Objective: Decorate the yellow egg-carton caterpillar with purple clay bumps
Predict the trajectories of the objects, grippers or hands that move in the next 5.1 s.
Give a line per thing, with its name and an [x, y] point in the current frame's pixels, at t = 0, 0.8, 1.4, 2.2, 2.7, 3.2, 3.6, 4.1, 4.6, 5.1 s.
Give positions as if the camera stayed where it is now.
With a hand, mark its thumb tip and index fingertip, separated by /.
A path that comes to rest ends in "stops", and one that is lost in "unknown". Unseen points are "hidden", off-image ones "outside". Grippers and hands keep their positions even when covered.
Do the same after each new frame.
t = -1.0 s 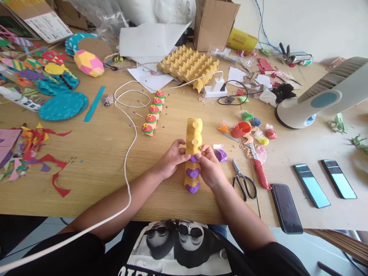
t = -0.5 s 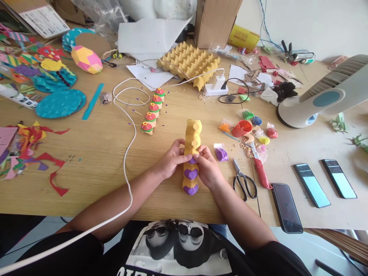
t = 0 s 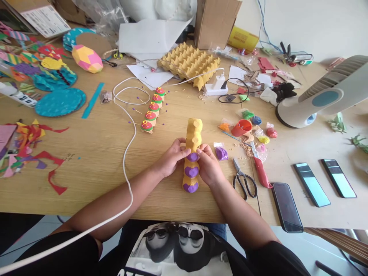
right hand: [198, 149]/[202, 151] [194, 151]/[200, 149] [196, 150]/[200, 148] [197, 152]/[203, 146] [194, 155]/[202, 147] [194, 154]/[202, 147] [196, 152]/[202, 147] stops

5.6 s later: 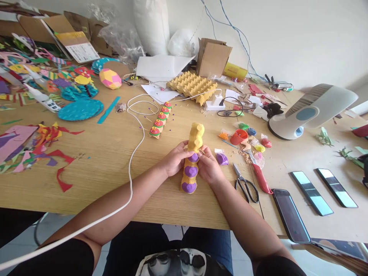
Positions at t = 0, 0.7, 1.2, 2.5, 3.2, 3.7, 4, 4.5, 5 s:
left hand: [195, 152]/[194, 144] [195, 152]/[193, 142] [196, 154]/[194, 142] [194, 151]/[193, 142] [192, 147]/[193, 140] [191, 148]/[188, 139] [191, 147]/[188, 141] [192, 148]/[192, 143] [193, 149]/[192, 143]

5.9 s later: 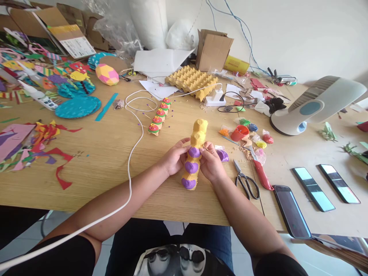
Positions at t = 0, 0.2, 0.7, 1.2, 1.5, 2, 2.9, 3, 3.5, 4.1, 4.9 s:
left hand: [193, 146]/[192, 139] [193, 145]/[192, 139] [190, 141]/[193, 135] [196, 148]/[188, 131] [196, 150]/[188, 131] [193, 144]/[189, 131] [192, 144]/[189, 134] [192, 145]/[189, 134] [193, 145]/[190, 134] [196, 152]/[191, 131] [197, 153]/[192, 133]

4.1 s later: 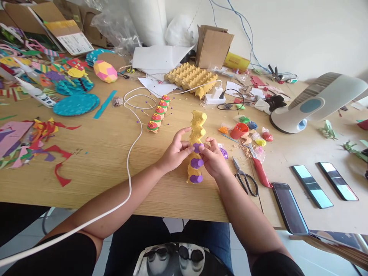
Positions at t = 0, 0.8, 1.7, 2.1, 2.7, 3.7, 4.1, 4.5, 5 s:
left hand: [195, 149]/[190, 129] [196, 150]/[191, 130] [192, 145]/[193, 135] [193, 147]/[193, 136] [192, 144]/[188, 133] [193, 147]/[188, 130] [196, 149]/[189, 131] [192, 145]/[188, 128] [194, 148]/[187, 128]
right hand: [201, 147]/[208, 141] [203, 146]/[207, 146] [198, 147]/[202, 146] [199, 146]/[203, 147] [202, 143]/[204, 146] [204, 145]/[209, 143] [204, 144]/[209, 145] [202, 145]/[207, 142] [199, 147]/[205, 144]

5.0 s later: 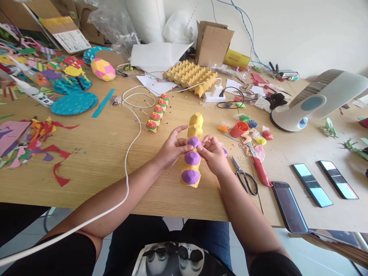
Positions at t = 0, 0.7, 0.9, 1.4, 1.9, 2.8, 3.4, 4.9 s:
left hand: [193, 147]/[187, 127] [192, 143]/[186, 126] [192, 142]/[185, 126] [196, 147]/[191, 128] [194, 145]/[188, 127] [192, 142]/[188, 127] [182, 133]/[181, 131] [187, 141]/[192, 138]
right hand: [198, 146]/[204, 143] [194, 150]/[200, 139] [194, 151]/[198, 137] [199, 146]/[199, 141] [200, 143]/[198, 139] [194, 147]/[194, 139] stops

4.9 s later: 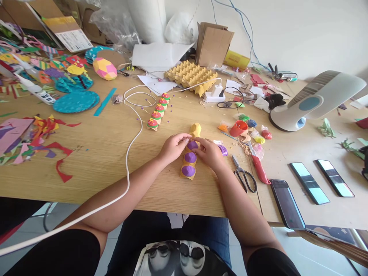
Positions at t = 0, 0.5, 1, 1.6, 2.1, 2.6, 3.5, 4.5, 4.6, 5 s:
small plastic bag of purple clay: [222, 149] [222, 149] [218, 145] [214, 139] [204, 142] [200, 144] [199, 145] [199, 143] [202, 140] [204, 141]
left hand: [188, 139]/[192, 137] [188, 140]/[192, 137] [184, 136]/[186, 131] [185, 133]/[188, 134] [192, 140]/[193, 136] [191, 139]/[192, 139] [191, 140]/[193, 146] [193, 141]/[192, 143] [193, 141]/[192, 143] [196, 148]/[197, 149]
right hand: [193, 149]/[192, 139] [193, 150]/[191, 140] [214, 145]/[221, 137] [208, 137]/[213, 126] [197, 145]/[202, 128] [194, 149]/[199, 129] [192, 150]/[195, 131] [196, 148]/[195, 139] [198, 147]/[197, 145] [195, 149]/[200, 152]

